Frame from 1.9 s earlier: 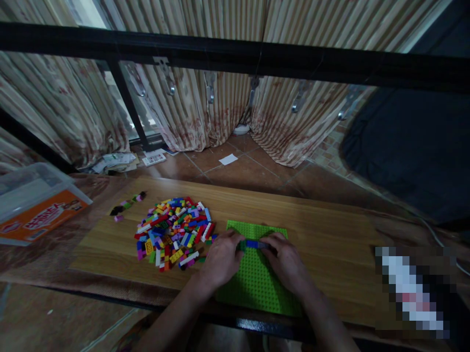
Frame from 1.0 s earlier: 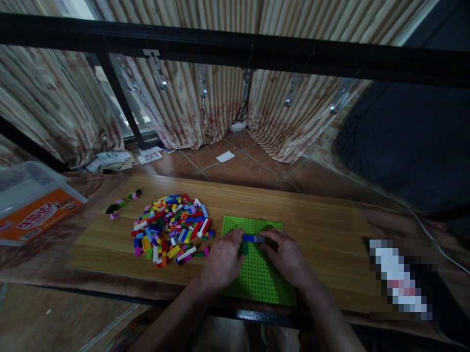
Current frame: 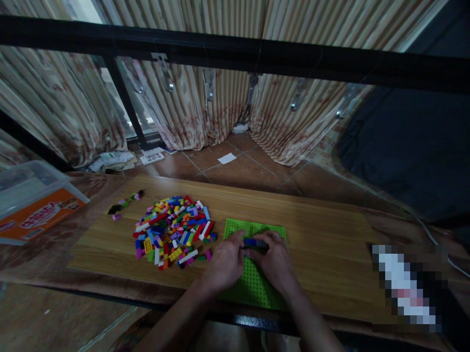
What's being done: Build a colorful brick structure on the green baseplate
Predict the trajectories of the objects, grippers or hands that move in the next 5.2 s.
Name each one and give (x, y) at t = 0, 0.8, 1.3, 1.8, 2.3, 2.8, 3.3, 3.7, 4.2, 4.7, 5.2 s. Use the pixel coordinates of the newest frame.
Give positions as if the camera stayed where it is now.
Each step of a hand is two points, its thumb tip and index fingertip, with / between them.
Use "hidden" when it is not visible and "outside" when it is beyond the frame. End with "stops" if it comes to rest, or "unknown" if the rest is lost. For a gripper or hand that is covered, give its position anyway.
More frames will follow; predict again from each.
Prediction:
long white brick: (189, 256) (189, 256) (189, 256) (189, 256) (187, 260) (206, 233) (224, 230) (239, 231) (268, 246) (259, 245) (260, 244)
left hand: (242, 250)/(246, 233) (242, 245)/(245, 235) (229, 222)/(231, 215) (166, 197)/(167, 193) (158, 199)/(161, 196) (184, 207)/(189, 213) (223, 225)/(225, 236) (221, 232)/(219, 245) (218, 243)/(216, 246) (244, 239)/(247, 233) (252, 241)/(252, 238)
right hand: (249, 251)/(253, 240) (248, 249)/(254, 242) (255, 246)/(257, 230) (246, 255)/(242, 240) (200, 263)/(188, 255) (210, 241)/(207, 235) (228, 238)/(225, 235) (247, 236)/(245, 232) (277, 248)/(274, 249) (265, 245)/(264, 246) (265, 244)/(266, 240)

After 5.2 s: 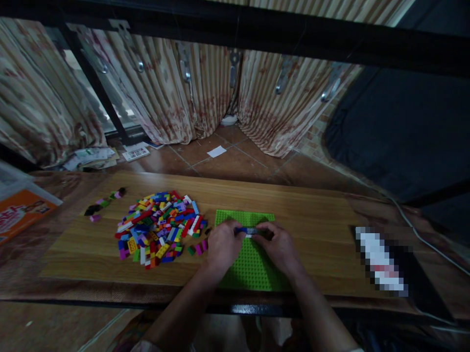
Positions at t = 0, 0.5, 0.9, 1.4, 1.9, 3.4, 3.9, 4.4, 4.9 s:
long white brick: (194, 224) (194, 224) (194, 224) (194, 224) (194, 224) hidden hidden hidden (226, 224)
left hand: (243, 233)/(242, 230) (242, 233)/(243, 232) (242, 232)/(242, 230) (245, 226)/(240, 228) (246, 229)/(239, 226) (209, 216)/(213, 213) (192, 226)/(189, 225) (185, 227)/(186, 224) (225, 229)/(227, 225)
right hand: (255, 235)/(256, 231) (253, 234)/(254, 231) (257, 228)/(255, 228) (254, 228)/(253, 229) (253, 228)/(252, 232) (252, 218)/(251, 218) (262, 210)/(262, 211) (270, 209)/(269, 210) (244, 227)/(242, 217)

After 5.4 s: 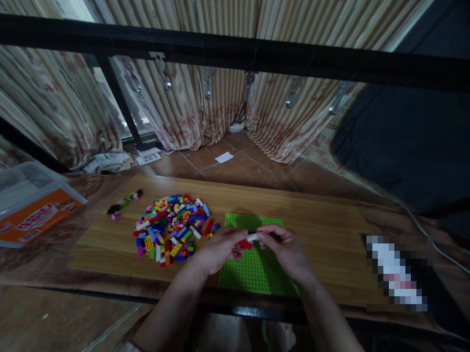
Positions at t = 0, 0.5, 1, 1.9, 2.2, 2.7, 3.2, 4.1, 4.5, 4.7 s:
long white brick: (253, 237) (276, 246) (272, 244) (255, 242) stops
long red brick: (245, 244) (236, 248) hidden hidden hidden hidden (238, 233) (255, 246) stops
left hand: (251, 233)/(249, 239) (242, 236)/(241, 244) (243, 237)/(241, 247) (247, 237)/(241, 241) (247, 237)/(241, 240) (246, 237)/(240, 238) (233, 215)/(240, 225) (239, 238)/(240, 238) (242, 243)/(241, 237) (245, 243)/(241, 237)
right hand: (259, 234)/(257, 233) (280, 248)/(276, 246) (274, 245)/(272, 244) (262, 240)/(263, 237) (261, 238)/(265, 237) (260, 238)/(264, 240) (270, 231)/(267, 233) (262, 246)/(262, 251) (258, 243)/(259, 248) (258, 243)/(260, 249)

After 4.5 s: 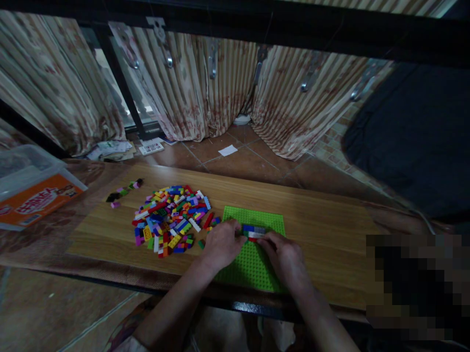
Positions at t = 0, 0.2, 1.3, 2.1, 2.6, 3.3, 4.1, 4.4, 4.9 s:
long red brick: (208, 220) (208, 220) hidden hidden (242, 226) (263, 250) (258, 244) stops
left hand: (242, 238)/(241, 232) (245, 238)/(241, 232) (209, 217)/(211, 216) (203, 222)/(207, 220) (238, 232)/(246, 229) (234, 232)/(235, 239) (241, 245)/(244, 236) (247, 242)/(244, 235) (247, 240)/(243, 234)
right hand: (259, 240)/(260, 245) (259, 239)/(260, 246) (271, 229)/(275, 238) (262, 232)/(267, 238) (259, 239)/(261, 228) (270, 252)/(265, 258) (263, 247)/(265, 250) (262, 244)/(266, 249) (261, 241)/(268, 250)

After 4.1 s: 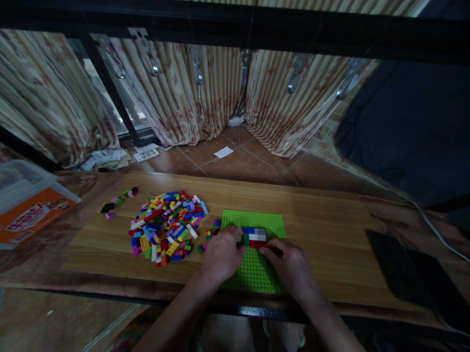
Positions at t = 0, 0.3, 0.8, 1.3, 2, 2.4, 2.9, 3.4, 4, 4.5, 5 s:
yellow brick: (173, 248) (173, 248) (173, 248) (173, 248) (173, 248) (173, 248) (189, 247) (209, 246) (249, 249) stops
left hand: (241, 248)/(243, 239) (246, 244)/(243, 237) (246, 242)/(242, 236) (247, 240)/(244, 236) (146, 190)/(151, 198) (104, 196)/(113, 197) (101, 197)/(109, 199) (172, 204)/(176, 208) (236, 248)/(241, 251) (240, 250)/(243, 251) (242, 246)/(241, 250)
right hand: (263, 248)/(264, 251) (261, 245)/(265, 250) (260, 243)/(268, 251) (272, 231)/(276, 246) (214, 259)/(209, 258) (174, 271)/(172, 263) (171, 259)/(170, 246) (210, 252)/(209, 242) (248, 253)/(253, 243) (256, 253)/(253, 249) (254, 253)/(251, 251)

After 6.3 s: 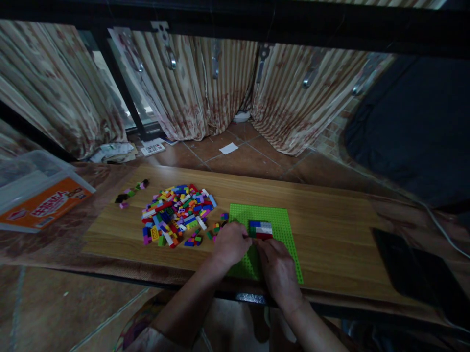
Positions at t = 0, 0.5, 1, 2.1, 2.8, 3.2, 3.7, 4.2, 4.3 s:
bunch of blue, yellow and white bricks: hidden hidden hidden hidden hidden hidden (206, 224) (225, 251) (226, 258)
left hand: (249, 240)/(248, 242) (251, 240)/(248, 243) (243, 228)/(248, 236) (177, 188)/(181, 186) (115, 189)/(118, 186) (99, 190)/(105, 188) (173, 201)/(177, 209) (227, 243)/(232, 235) (230, 248)/(235, 235)
right hand: (260, 248)/(254, 245) (265, 257)/(252, 243) (291, 227)/(288, 223) (246, 236)/(243, 229) (211, 240)/(208, 234) (195, 230)/(184, 220) (206, 231)/(208, 213) (223, 263)/(218, 241) (228, 268)/(221, 250)

